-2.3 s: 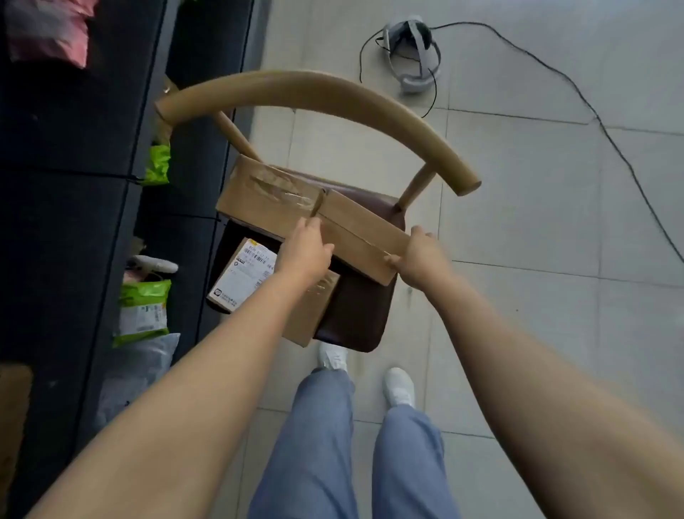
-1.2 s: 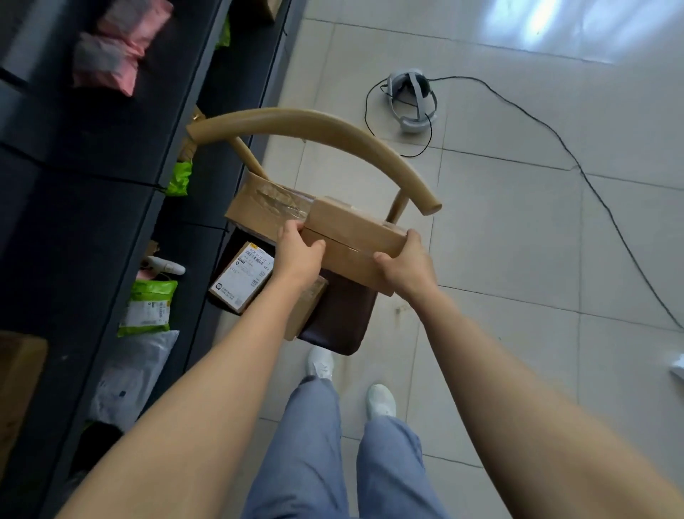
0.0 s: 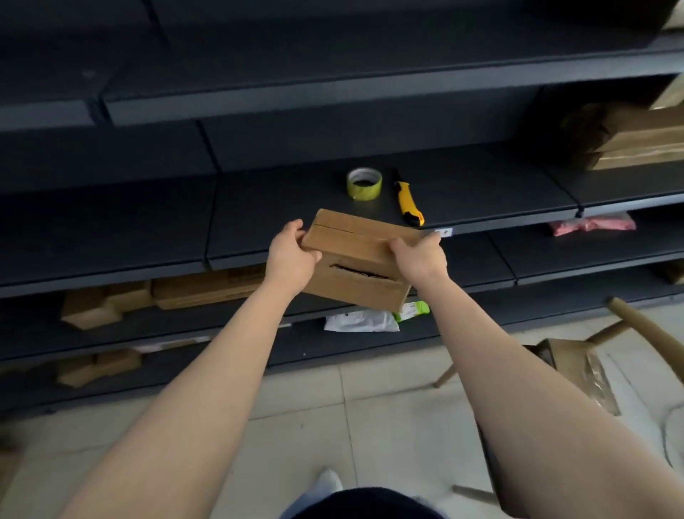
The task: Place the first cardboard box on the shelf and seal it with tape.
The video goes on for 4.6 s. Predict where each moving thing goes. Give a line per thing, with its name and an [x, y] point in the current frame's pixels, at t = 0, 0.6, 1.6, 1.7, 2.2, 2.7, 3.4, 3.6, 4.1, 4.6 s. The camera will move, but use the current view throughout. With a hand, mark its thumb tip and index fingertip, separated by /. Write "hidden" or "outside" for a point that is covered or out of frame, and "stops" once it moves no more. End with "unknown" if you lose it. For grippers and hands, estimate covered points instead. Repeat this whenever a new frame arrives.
brown cardboard box: [358, 260] [324, 212] [292, 196] [291, 194] [295, 189] [298, 186] [303, 187] stops
left hand: [318, 253]/[300, 220] [284, 201]/[270, 202] [285, 187]/[274, 173] [287, 188]/[257, 179] [277, 202]/[240, 194] [279, 195]/[256, 194] [276, 188]/[258, 189] [290, 196]/[259, 191] [298, 202]/[262, 191] [279, 202]/[258, 193]
right hand: [393, 235]/[423, 238] [348, 189]/[361, 206] [322, 202]/[327, 222] [326, 205]/[327, 224] [323, 192]/[347, 198] [317, 190]/[343, 190] [307, 183]/[338, 199] [304, 194]/[341, 199] [306, 205]/[346, 201] [319, 202]/[343, 198]

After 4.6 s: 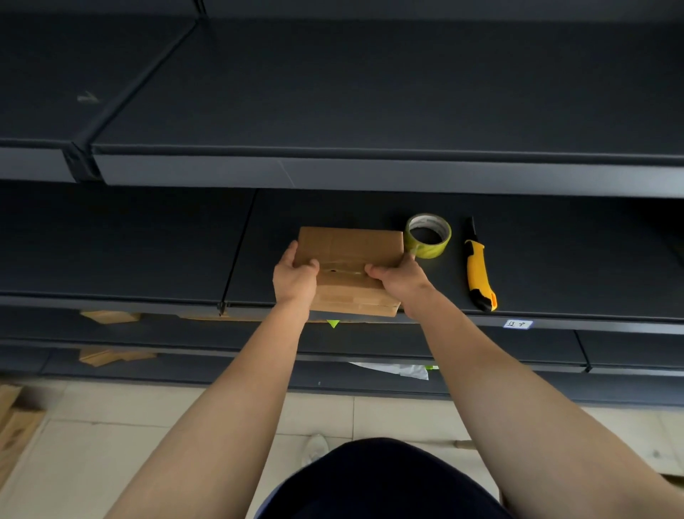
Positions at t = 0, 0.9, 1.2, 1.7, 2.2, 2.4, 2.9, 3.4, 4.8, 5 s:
brown cardboard box: [348, 270] [355, 267] [361, 268] [382, 265] [352, 273] [352, 273] [352, 273] [352, 273] [353, 264] [358, 261]
yellowish roll of clear tape: [426, 235] [426, 235] [428, 233] [431, 236] [438, 236] [423, 248] [429, 266] [464, 269] [434, 295] [430, 300]
left hand: [315, 259]/[292, 240] [337, 262]/[295, 246] [334, 260]/[293, 244] [342, 258]/[337, 242] [428, 242]/[423, 240] [413, 240]/[413, 246] [358, 234]/[361, 249] [275, 239]/[276, 254] [285, 253]/[291, 265] [304, 242]/[304, 257]
right hand: [365, 264]/[395, 256] [362, 264]/[400, 258] [416, 242]/[427, 240] [446, 257]/[435, 241] [450, 244]/[436, 231] [430, 237]/[421, 239] [402, 252]/[421, 258] [421, 251]/[449, 260] [402, 277]/[429, 288] [401, 280]/[421, 290]

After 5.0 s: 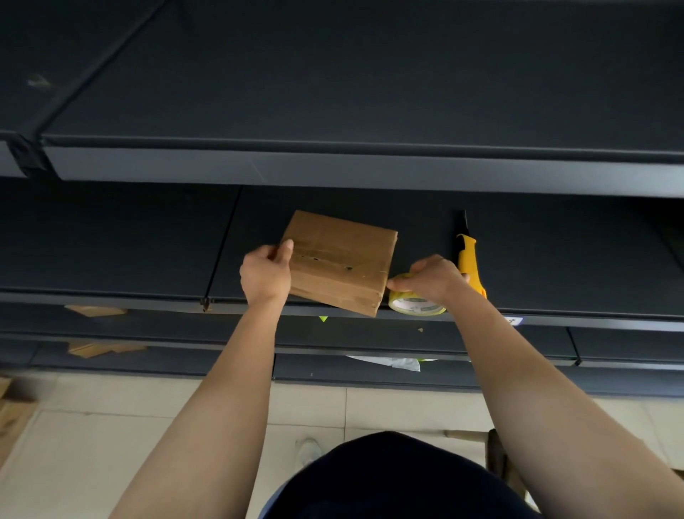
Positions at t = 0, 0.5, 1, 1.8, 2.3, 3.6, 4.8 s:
brown cardboard box: [338, 261] [365, 256] [365, 256] [365, 256] [365, 256] [365, 256] [341, 238]
yellowish roll of clear tape: [418, 296] [413, 305] [396, 303] [369, 317] [367, 320] [358, 315] [342, 335]
yellow and black utility knife: [468, 260] [468, 260] [483, 258] [452, 273] [418, 276] [459, 272] [459, 272]
left hand: [288, 237]/[288, 253] [389, 272]/[381, 302] [391, 297]/[385, 296] [356, 291]/[344, 300] [357, 286]/[346, 297] [356, 286]/[344, 288] [340, 300]/[336, 309]
right hand: [388, 276]/[409, 286] [388, 283]/[407, 294] [434, 250]/[439, 267] [471, 280]/[448, 266] [440, 277]/[423, 266] [388, 281]/[382, 287] [356, 247]/[369, 266]

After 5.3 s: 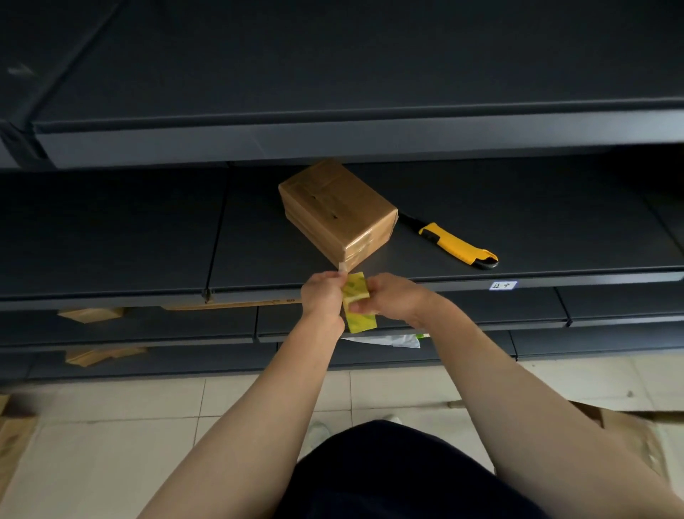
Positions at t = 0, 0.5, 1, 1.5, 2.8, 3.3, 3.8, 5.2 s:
brown cardboard box: [338, 213] [338, 213] [338, 213] [338, 213] [338, 213] [338, 213] [343, 221] [353, 216]
yellowish roll of clear tape: [358, 303] [388, 288] [419, 278] [382, 244] [427, 256] [416, 271] stops
left hand: [347, 277]/[345, 274] [362, 270]/[345, 261] [325, 207]/[307, 200] [318, 180]/[306, 178] [286, 201]/[277, 202] [291, 209]/[281, 206] [293, 203]/[264, 214] [391, 248]/[353, 217]
right hand: [349, 308]/[349, 308] [376, 287]/[377, 294] [385, 235]/[427, 265] [356, 208]/[392, 232] [397, 226]/[429, 247] [395, 246]/[412, 259] [398, 250]/[404, 251] [388, 238]/[405, 255]

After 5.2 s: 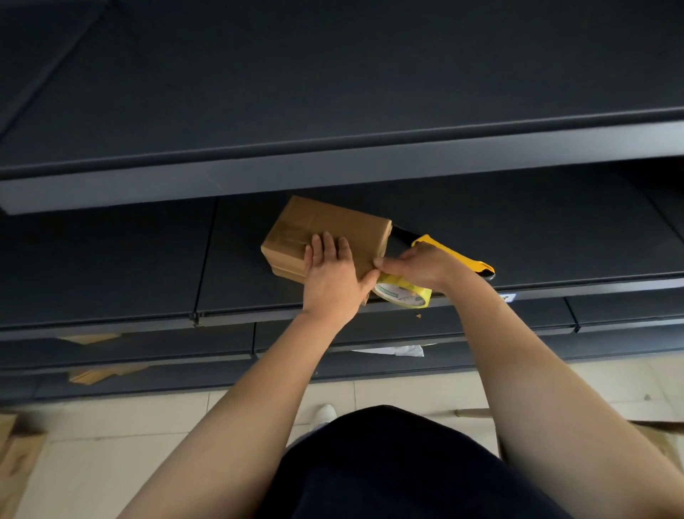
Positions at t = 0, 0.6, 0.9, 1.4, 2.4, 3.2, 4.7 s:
brown cardboard box: [326, 244] [343, 253] [363, 262] [397, 252] [268, 236] [244, 241] [263, 251]
yellowish roll of clear tape: [402, 288] [422, 310] [411, 322] [420, 273] [350, 267] [350, 277] [378, 310]
left hand: [378, 268]/[338, 235] [383, 264]/[332, 236] [383, 265]/[348, 238] [360, 206]/[348, 241] [247, 199]/[240, 212] [238, 213]/[218, 222] [335, 274]/[280, 235]
right hand: [374, 257]/[394, 272] [390, 279]/[429, 311] [383, 294]/[423, 320] [372, 229]/[406, 263] [311, 237]/[347, 257] [315, 242]/[360, 270] [350, 281]/[388, 301]

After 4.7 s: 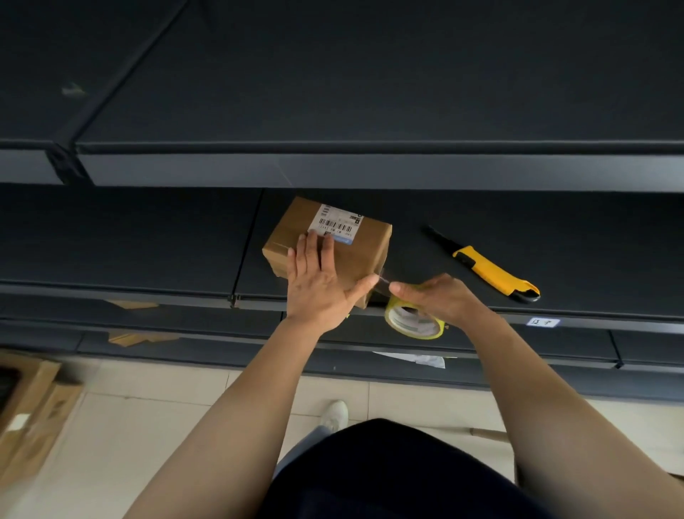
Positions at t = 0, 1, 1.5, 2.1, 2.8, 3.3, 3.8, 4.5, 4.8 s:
brown cardboard box: [328, 247] [334, 254] [331, 260] [335, 267] [335, 239] [325, 244] [329, 240] [304, 231] [304, 231]
yellowish roll of clear tape: [415, 317] [414, 335] [389, 337] [407, 337] [385, 283] [369, 284] [365, 282] [346, 286] [340, 280]
left hand: [376, 275]/[325, 230] [374, 313]/[339, 253] [358, 332]/[338, 259] [367, 316]/[342, 260] [326, 213]/[311, 219] [301, 201]/[303, 214] [346, 233]/[303, 210] [305, 258]/[292, 270] [318, 252]/[327, 267]
right hand: [389, 283]/[425, 308] [387, 302]/[412, 325] [365, 303]/[384, 324] [379, 312]/[384, 333] [349, 239]/[364, 276] [336, 243]/[364, 270] [333, 236]/[355, 271] [320, 235]/[337, 265] [316, 234]/[321, 254]

